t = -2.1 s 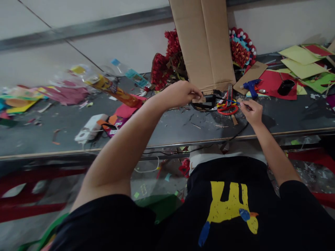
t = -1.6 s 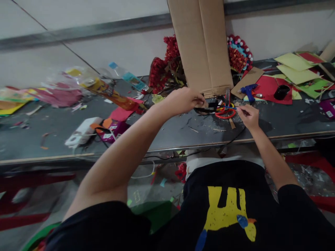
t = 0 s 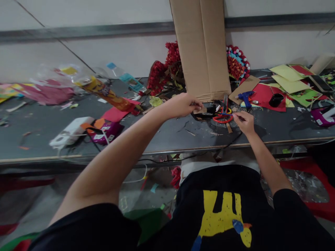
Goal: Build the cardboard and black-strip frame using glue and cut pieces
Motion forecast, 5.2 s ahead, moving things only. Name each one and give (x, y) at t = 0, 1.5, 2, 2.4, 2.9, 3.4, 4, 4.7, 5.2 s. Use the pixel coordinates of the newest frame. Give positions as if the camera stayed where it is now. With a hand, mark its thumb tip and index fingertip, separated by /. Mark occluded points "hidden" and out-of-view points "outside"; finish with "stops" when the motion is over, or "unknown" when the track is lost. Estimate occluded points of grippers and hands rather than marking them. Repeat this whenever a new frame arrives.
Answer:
black-painted cardboard strip frame: (205, 112) (194, 104) (203, 111) (200, 116) (197, 121) (196, 102) (193, 74) (191, 86) (199, 100)
thin blue paintbrush: (228, 114) (236, 107) (239, 106) stops
left hand: (198, 107)/(202, 110) (195, 100)/(194, 101) (196, 101)/(195, 102) unknown
right hand: (234, 115)/(232, 116) (242, 110)/(239, 111) stops

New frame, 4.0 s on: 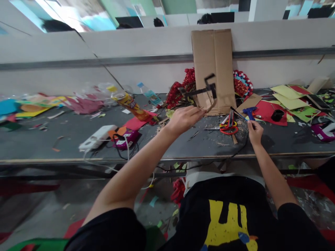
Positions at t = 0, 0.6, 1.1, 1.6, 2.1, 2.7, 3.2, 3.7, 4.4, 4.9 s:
black-painted cardboard strip frame: (207, 94) (204, 103) (210, 114) (211, 118) (215, 121) (212, 118) (208, 113) stops
thin blue paintbrush: (244, 118) (244, 118) (244, 119) (243, 118) (242, 118) (242, 117) (241, 119) (243, 115) (222, 127) (219, 130)
left hand: (203, 114)/(204, 115) (203, 113)/(203, 115) (204, 113)/(203, 116) (202, 119)/(202, 121) (205, 124)/(205, 125) (203, 123)/(203, 124) (201, 122)/(201, 125) (202, 122)/(203, 126) (202, 123)/(204, 128) (202, 123)/(204, 129)
right hand: (249, 122)/(247, 123) (249, 121)/(247, 123) (248, 122)/(245, 123) (247, 121)/(244, 124) (244, 122)/(244, 124) (244, 122)/(243, 122) (243, 122)/(243, 122) (244, 118)/(244, 117) (222, 133)/(218, 131) (220, 135)/(215, 134)

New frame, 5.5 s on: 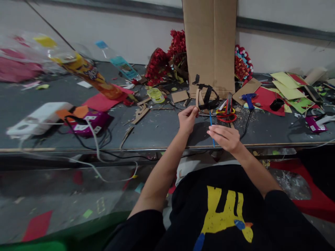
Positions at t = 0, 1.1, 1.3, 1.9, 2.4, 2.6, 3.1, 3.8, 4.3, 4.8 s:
thin blue paintbrush: (212, 127) (221, 119) (223, 117) (231, 114) (229, 115) (225, 117) (225, 116) (217, 121) (226, 115) (218, 116)
right hand: (212, 136)/(208, 134) (223, 124)/(219, 124) (225, 122)/(222, 122) (230, 118)/(229, 115) (229, 118)/(228, 118) (225, 120)/(223, 119) (223, 120)/(221, 119) (218, 125)/(215, 125) (227, 119)/(225, 119) (219, 122)/(215, 121)

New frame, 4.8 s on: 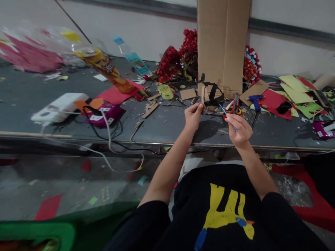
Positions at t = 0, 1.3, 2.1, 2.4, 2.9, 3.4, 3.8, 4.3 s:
thin blue paintbrush: (227, 115) (217, 120) (234, 112) (224, 117) (230, 114) (238, 113) (239, 112) (227, 114)
left hand: (203, 104)/(204, 111) (205, 105)/(206, 110) (201, 104)/(201, 109) (199, 102)/(199, 107) (199, 102)/(198, 107) (198, 101)/(198, 107) (199, 101)/(199, 107) (200, 104)/(201, 109)
right hand: (227, 121)/(224, 119) (219, 126)/(213, 125) (233, 116)/(231, 116) (227, 122)/(224, 123) (233, 118)/(232, 118) (235, 118)/(233, 117) (236, 117)/(236, 115) (229, 120)/(228, 119)

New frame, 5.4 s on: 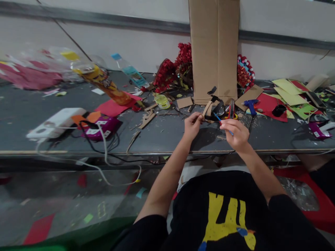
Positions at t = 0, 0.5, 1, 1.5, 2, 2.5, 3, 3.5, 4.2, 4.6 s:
black-painted cardboard strip frame: (214, 108) (214, 106) (214, 106) (213, 107) (212, 105) (213, 105) (214, 105) (213, 107) (200, 103) (199, 102)
thin blue paintbrush: (222, 122) (226, 125) (231, 118) (228, 116) (224, 124) (233, 119) (237, 109) (234, 115) (238, 121) (226, 123)
left hand: (204, 115)/(204, 120) (203, 115)/(204, 121) (203, 115)/(204, 121) (203, 115)/(203, 120) (202, 115)/(203, 121) (202, 115)/(203, 121) (202, 115)/(203, 121) (202, 114)/(202, 122) (188, 108)/(190, 111) (186, 106)/(189, 110)
right hand: (227, 125)/(220, 127) (229, 127)/(225, 129) (230, 122)/(227, 123) (229, 119)/(224, 121) (227, 125)/(223, 126) (234, 119)/(233, 121) (237, 113)/(235, 114) (236, 115)/(235, 117) (238, 123)/(239, 123) (225, 128)/(225, 128)

